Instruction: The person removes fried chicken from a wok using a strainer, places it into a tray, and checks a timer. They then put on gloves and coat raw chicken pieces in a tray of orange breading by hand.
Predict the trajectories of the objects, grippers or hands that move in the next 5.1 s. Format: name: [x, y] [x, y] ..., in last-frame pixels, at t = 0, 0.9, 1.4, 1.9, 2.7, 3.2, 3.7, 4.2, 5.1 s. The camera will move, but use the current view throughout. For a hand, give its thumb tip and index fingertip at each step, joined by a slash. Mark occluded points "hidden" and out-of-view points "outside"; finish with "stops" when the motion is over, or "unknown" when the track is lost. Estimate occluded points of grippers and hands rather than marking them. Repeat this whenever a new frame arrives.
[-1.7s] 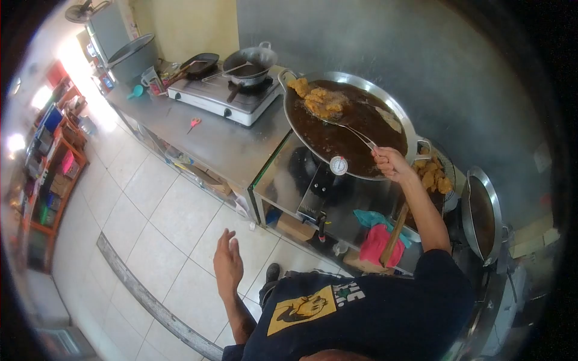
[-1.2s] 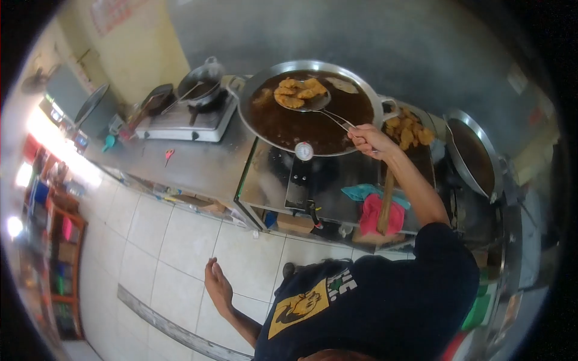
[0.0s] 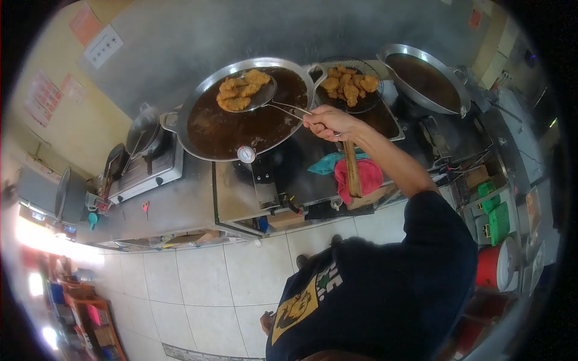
metal mesh strainer with wire handle: [259, 97] [275, 90] [378, 108] [374, 97] [387, 106] [249, 81] [216, 124] [205, 130] [257, 94]
batch of fried chicken pieces: [241, 90] [255, 83] [360, 97] [349, 88] stops
single fried chicken piece: hidden hidden hidden hidden hidden hidden [193, 136] [189, 137] [230, 97]
left hand: [272, 308]/[272, 309] [259, 304]/[265, 305] [275, 292]/[279, 295] [284, 296]/[282, 297] [254, 289]/[261, 293] [214, 234]/[219, 235] [283, 336]/[289, 335] [285, 327]/[286, 327] [274, 316]/[276, 316]
right hand: [305, 114]/[310, 123] [331, 115]/[335, 126] [438, 153]/[439, 168] [407, 116]/[409, 123] [422, 171]/[422, 168] [319, 110]/[321, 113] [262, 128]/[270, 135] [258, 124]/[265, 131] [340, 126]/[346, 138]

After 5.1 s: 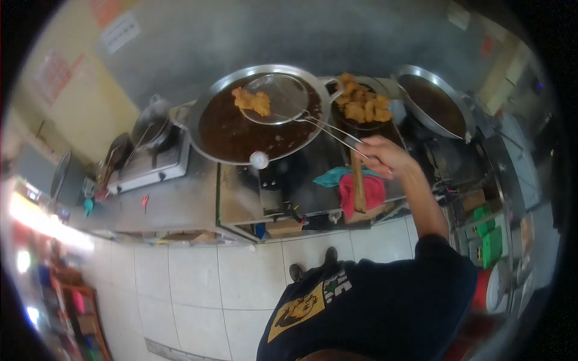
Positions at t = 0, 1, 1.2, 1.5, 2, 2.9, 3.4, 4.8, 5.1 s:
metal mesh strainer with wire handle: [283, 102] [389, 120] [385, 132] [354, 61] [271, 87] [209, 127] [240, 90] [228, 139] [219, 142]
single fried chicken piece: [252, 101] [350, 85] [350, 85] hidden hidden hidden hidden hidden hidden
left hand: [267, 323]/[268, 323] [277, 315]/[279, 318] [272, 305]/[272, 308] [224, 230]/[227, 227] [270, 170]/[259, 163] [242, 229]/[242, 226] [228, 271]/[232, 269] [271, 172]/[264, 172] [264, 172]/[258, 170]
right hand: [360, 143]/[364, 155] [417, 178]/[416, 184] [413, 197]/[416, 196] [405, 140]/[405, 137] [329, 103]/[332, 105] [279, 119]/[288, 125] [312, 112]/[317, 120] [307, 126]/[317, 130] [299, 130]/[307, 137]

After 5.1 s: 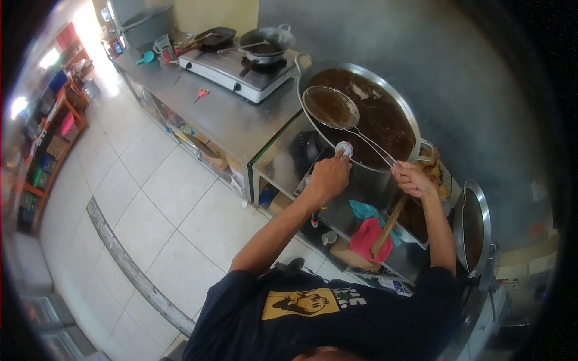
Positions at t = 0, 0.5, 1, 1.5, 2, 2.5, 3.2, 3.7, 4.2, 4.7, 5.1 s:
metal mesh strainer with wire handle: [333, 110] [356, 103] [456, 209] [432, 234] [431, 271] hidden hidden hidden hidden hidden hidden
left hand: [348, 165]/[343, 159] [350, 170]/[347, 163] [306, 222]/[305, 220] [291, 236]/[288, 233] [307, 326]/[305, 319] outside outside outside outside outside outside
right hand: [396, 160]/[397, 170] [407, 171]/[404, 182] [413, 280]/[410, 282] [415, 282]/[415, 282] [419, 285]/[418, 287] outside outside outside outside outside outside

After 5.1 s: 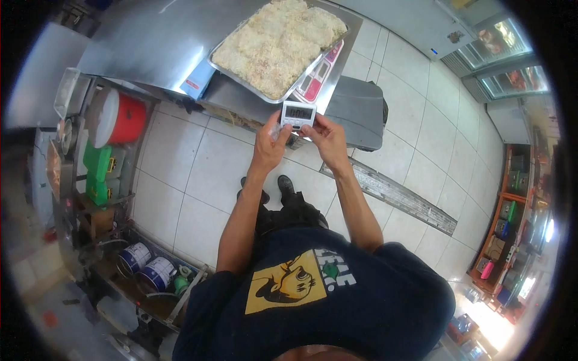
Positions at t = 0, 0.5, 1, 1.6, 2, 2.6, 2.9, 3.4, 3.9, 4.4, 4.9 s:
white digital timer: [297, 116] [303, 115] [309, 117] [306, 119] [311, 124] [301, 119] [297, 119] [296, 119] [296, 119] [296, 119] hidden
left hand: [290, 123]/[288, 109] [300, 123]/[298, 111] [307, 125]/[305, 118] [303, 127]/[302, 122] [289, 130]/[287, 131] [214, 160]/[223, 157] [217, 160]/[224, 157] [222, 148]/[239, 139] [163, 163]/[176, 167] [104, 197]/[100, 190] [62, 210]/[65, 212]
right hand: [304, 124]/[302, 114] [315, 128]/[312, 111] [323, 133]/[322, 112] [319, 137]/[317, 117] [320, 130]/[317, 125] [306, 124]/[309, 122] [306, 131]/[313, 124] [252, 166]/[253, 160] [212, 129]/[212, 134] [100, 183]/[96, 172] [57, 182]/[61, 179]

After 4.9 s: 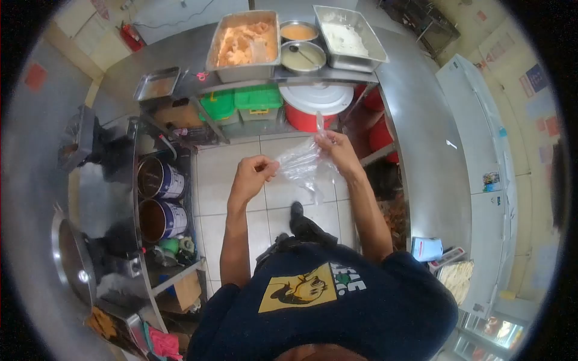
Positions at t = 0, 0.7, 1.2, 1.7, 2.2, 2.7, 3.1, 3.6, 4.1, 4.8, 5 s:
left hand: [279, 164]/[276, 169] [280, 53]/[269, 53] [269, 30]/[262, 36] [277, 43]/[273, 46] [261, 40]/[261, 37] [258, 44]/[258, 43] [260, 44]/[259, 45] [257, 44]/[261, 42] [241, 30]/[245, 28] [232, 24]/[236, 21] [228, 24]/[232, 23]
right hand: [321, 135]/[319, 135] [273, 44]/[274, 47] [291, 32]/[291, 30] [251, 58]/[257, 52] [283, 26]/[277, 26] [289, 29]/[283, 26] [297, 35]/[284, 35] [274, 28]/[283, 33] [244, 32]/[251, 34] [244, 29]/[248, 28] [244, 27]/[246, 29]

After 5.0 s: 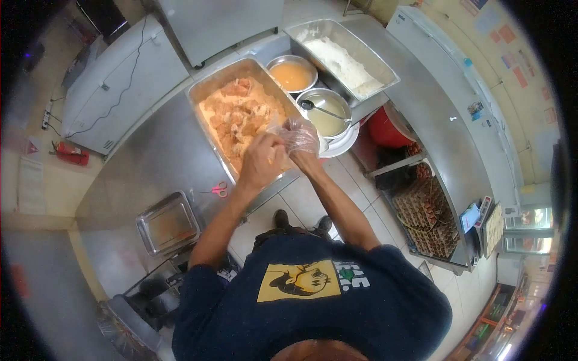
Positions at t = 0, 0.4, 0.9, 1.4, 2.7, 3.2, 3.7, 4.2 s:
left hand: [272, 141]/[275, 136] [250, 148]/[253, 137] [251, 126]/[246, 113] [263, 154]/[266, 141] [231, 139]/[239, 131] [230, 129]/[256, 129] [213, 115]/[226, 101] [222, 102]/[219, 108]
right hand: [283, 128]/[287, 129] [253, 158]/[259, 153] [263, 155]/[266, 157] [270, 142]/[275, 136] [250, 163]/[251, 156] [251, 161]/[248, 154] [241, 152]/[238, 140] [259, 121]/[258, 116]

